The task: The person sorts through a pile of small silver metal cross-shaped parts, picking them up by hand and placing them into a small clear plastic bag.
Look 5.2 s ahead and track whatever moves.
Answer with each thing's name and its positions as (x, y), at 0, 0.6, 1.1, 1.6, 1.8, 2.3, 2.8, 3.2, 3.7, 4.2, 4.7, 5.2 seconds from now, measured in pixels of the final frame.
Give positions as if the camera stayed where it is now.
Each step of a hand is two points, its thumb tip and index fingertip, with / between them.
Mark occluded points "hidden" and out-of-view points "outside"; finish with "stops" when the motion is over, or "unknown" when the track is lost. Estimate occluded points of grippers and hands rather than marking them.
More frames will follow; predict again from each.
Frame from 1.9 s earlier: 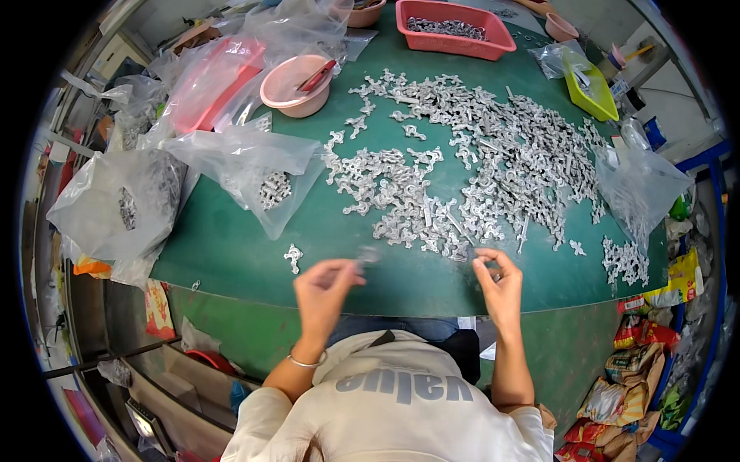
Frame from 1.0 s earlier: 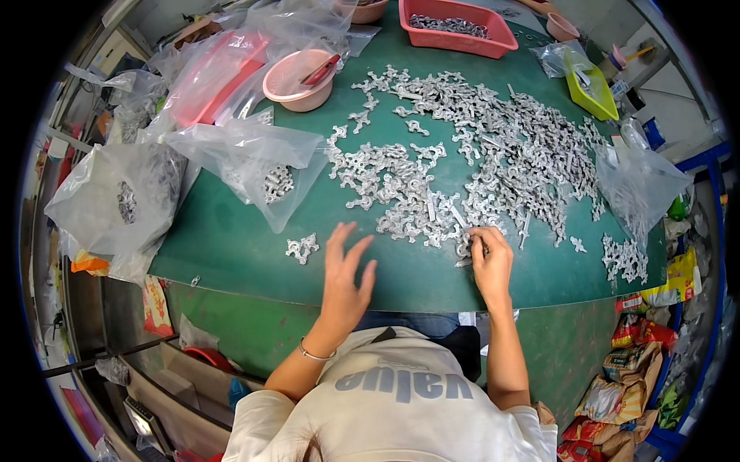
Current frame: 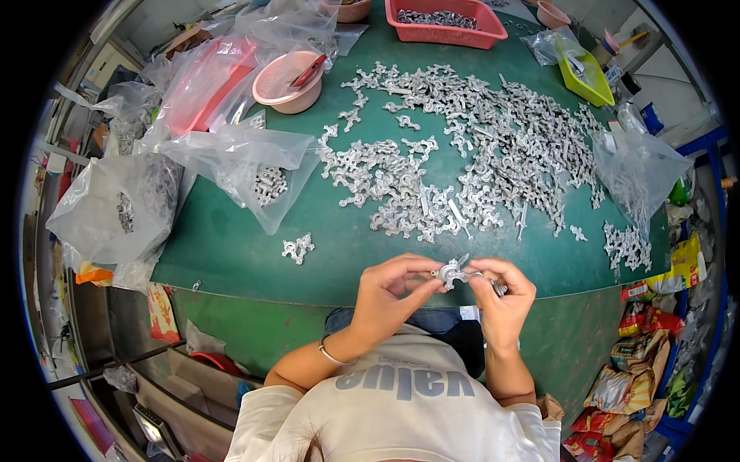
silver cross-shaped metal part: (451, 274) (450, 277) (304, 245) stops
silver cross-shaped metal part: hidden hidden (454, 227) (457, 254) (448, 277) (452, 288) (457, 289) (456, 290) (459, 289) (458, 294) (492, 276) hidden
bunch of silver metal parts: (498, 286) (500, 302) (493, 292) (487, 284) (484, 281) (499, 301) (497, 298) hidden hidden hidden (500, 269) (460, 263)
left hand: (435, 284)/(439, 262) (432, 284)/(439, 261) (297, 252)/(296, 244) (409, 270)/(417, 242) (426, 273)/(443, 254) (427, 293)/(435, 277) (427, 295)/(437, 291) (423, 295)/(435, 292) (423, 293)/(439, 294) (429, 288)/(447, 310) (390, 234)/(384, 206) (395, 240)/(390, 217)
right hand: (465, 279)/(473, 264) (464, 292)/(473, 273) (459, 238)/(462, 222) (466, 248)/(460, 252) (459, 269)/(453, 270) (466, 294)/(468, 277) (470, 291)/(467, 289) (472, 288)/(467, 286) (476, 283)/(470, 274) (468, 273)/(469, 283) (507, 242)/(496, 249) (434, 252)/(433, 235)

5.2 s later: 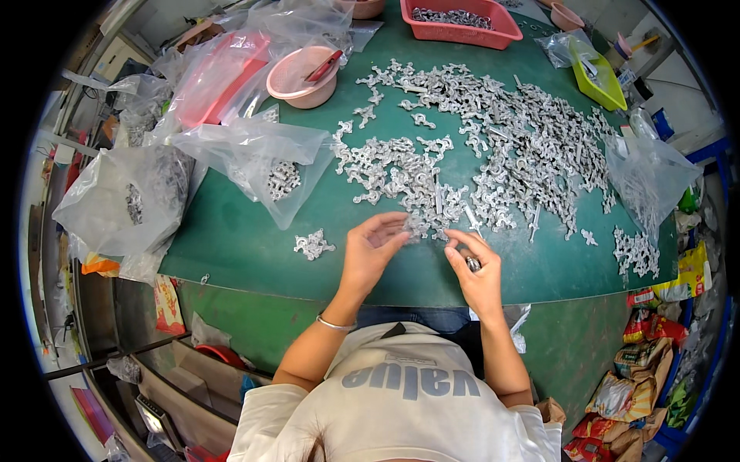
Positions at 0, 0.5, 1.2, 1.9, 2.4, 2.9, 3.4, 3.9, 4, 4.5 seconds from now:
silver cross-shaped metal part: (419, 228) (436, 230) (465, 273) (468, 294) (314, 243) (311, 247) (311, 247) (311, 247) (311, 247) hidden
silver cross-shaped metal part: hidden hidden hidden hidden (438, 233) (442, 251) (444, 281) (444, 292) (421, 274) (308, 246)
bunch of silver metal parts: (473, 263) (476, 239) (507, 282) (511, 294) (484, 277) (463, 264) (485, 296) (488, 297) (478, 281) (471, 298)
left hand: (408, 238)/(404, 215) (423, 235)/(426, 217) (439, 276)/(447, 260) (440, 308)/(448, 288) (318, 250)/(312, 241) (399, 279)/(403, 260) (419, 288)/(427, 268) (419, 293)/(426, 287) (391, 272)/(396, 276) (312, 258)/(300, 253)
right hand: (448, 251)/(447, 234) (451, 228)/(450, 221) (480, 261)/(476, 270) (488, 270)/(482, 292) (432, 251)/(441, 229) (430, 260)/(432, 249) (449, 294)/(453, 267) (452, 296)/(452, 282) (447, 277)/(446, 274) (425, 236)/(427, 228)

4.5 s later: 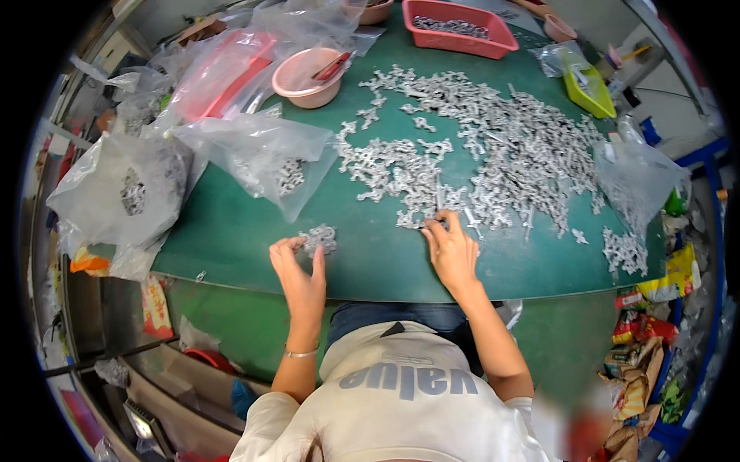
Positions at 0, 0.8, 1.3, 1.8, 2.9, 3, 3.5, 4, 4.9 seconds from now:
silver cross-shaped metal part: (430, 223) (445, 297) (461, 335) (438, 297) hidden hidden hidden hidden hidden
silver cross-shaped metal part: hidden hidden (411, 217) (411, 217) (411, 217) (410, 219) (450, 259) (446, 265) hidden
silver cross-shaped metal part: hidden hidden hidden hidden hidden hidden (450, 223) (450, 223) (448, 262)
bunch of silver metal parts: (479, 287) (470, 316) (494, 341) (493, 296) (495, 256) (495, 254) (489, 274) (488, 285) (490, 277)
left hand: (321, 252)/(308, 246) (359, 380)/(358, 341) (428, 341)/(437, 324) (412, 314)/(410, 298) (406, 234)/(404, 212) (405, 231)/(403, 213) (429, 258)/(436, 257) (416, 266)/(421, 255) (422, 270)/(429, 244)
right hand: (429, 232)/(431, 224) (465, 288)/(452, 293) (494, 315)/(468, 310) (461, 288)/(447, 280) (498, 241)/(501, 237) (486, 245)/(489, 240) (460, 264)/(458, 250) (461, 273)/(461, 259) (464, 264)/(460, 267)

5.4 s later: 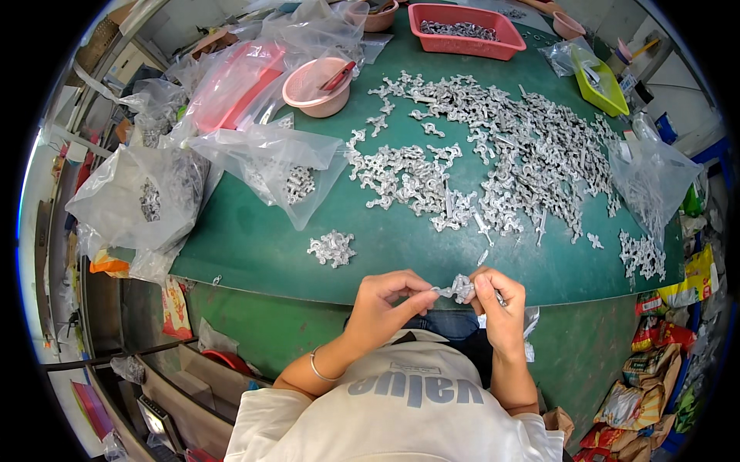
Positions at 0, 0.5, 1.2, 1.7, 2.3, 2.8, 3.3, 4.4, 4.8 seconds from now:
silver cross-shaped metal part: (458, 289) (457, 292) (464, 297) (466, 292) (475, 287) hidden hidden hidden hidden
silver cross-shaped metal part: hidden hidden (441, 221) (441, 221) (441, 221) (437, 222) (472, 278) (338, 241) hidden
bunch of silver metal parts: (501, 299) (501, 302) (503, 302) (501, 292) (498, 282) (495, 285) (507, 286) hidden hidden
left hand: (430, 297)/(432, 293) (430, 299)/(435, 300) (439, 309)/(443, 311) (441, 311)/(448, 314) (448, 295)/(447, 291) (434, 232)/(432, 223) (452, 287)/(457, 263) (333, 256)/(340, 236) (357, 254)/(364, 237)
right hand: (477, 277)/(468, 296) (480, 279)/(469, 298) (482, 280)/(469, 282) (488, 268)/(466, 278) (488, 265)/(476, 265) (494, 260)/(486, 249) (480, 276)/(483, 266) (472, 230)/(476, 216) (476, 227)/(478, 225)

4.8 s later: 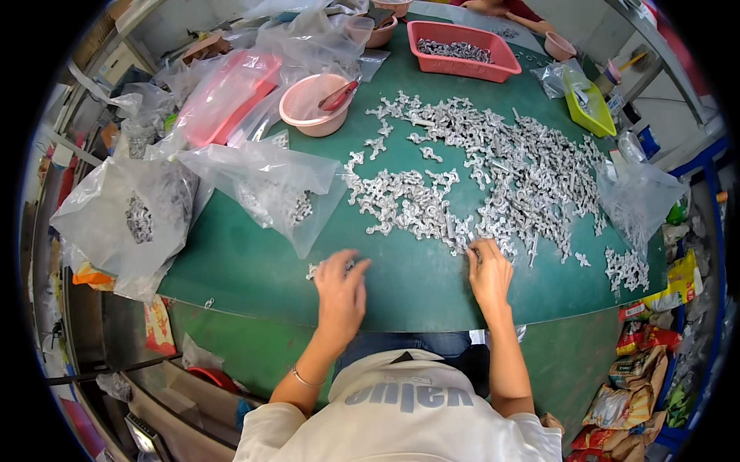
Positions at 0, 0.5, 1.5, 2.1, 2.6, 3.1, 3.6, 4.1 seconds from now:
silver cross-shaped metal part: (464, 244) (434, 289) (477, 325) (502, 317) (341, 268) hidden hidden hidden
bunch of silver metal parts: hidden hidden (511, 334) (536, 324) (490, 270) (526, 273) (556, 275) (611, 187)
silver sword-shaped metal part: hidden hidden hidden hidden hidden hidden (547, 243) (615, 168)
left hand: (359, 280)/(366, 264) (402, 306)/(408, 279) (462, 328)/(474, 309) (485, 324)/(492, 304) (333, 270)/(334, 256) (342, 275)/(340, 261) (325, 272)/(328, 260) (321, 273)/(323, 261)
right hand: (473, 251)/(474, 249) (444, 296)/(438, 296) (484, 331)/(490, 318) (512, 322)/(515, 312) (478, 263)/(477, 258) (450, 238)/(460, 232) (560, 252)/(555, 256) (620, 168)/(618, 172)

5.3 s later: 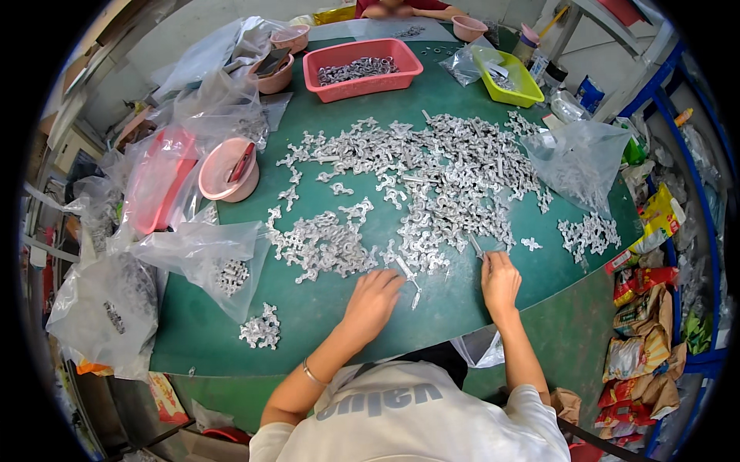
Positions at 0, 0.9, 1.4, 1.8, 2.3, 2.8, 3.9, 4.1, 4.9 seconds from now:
bunch of silver metal parts: hidden (457, 289) (525, 204) (553, 162) (511, 196) (443, 247) (443, 328) (444, 331) (439, 338)
silver sword-shaped metal part: (475, 246) (421, 291) (438, 257) (552, 147) hidden hidden hidden hidden hidden
silver sword-shaped metal part: (407, 271) (412, 292) (433, 264) (552, 147) hidden hidden hidden hidden hidden
silver cross-shaped metal part: hidden hidden hidden hidden hidden (421, 241) (400, 330) (402, 332) (394, 336)
left hand: (394, 298)/(404, 280) (417, 277)/(432, 288) (414, 276)/(422, 268) (404, 276)/(412, 265) (356, 275)/(358, 261) (371, 299)/(374, 283) (383, 333)/(388, 320) (386, 337)/(390, 324) (373, 330)/(380, 334)
right hand: (487, 258)/(489, 257) (439, 290)/(435, 278) (458, 266)/(456, 264) (563, 149)/(560, 145) (419, 229)/(428, 214) (422, 241)/(419, 238) (420, 327)/(415, 325) (421, 330)/(416, 328) (416, 336)/(414, 329)

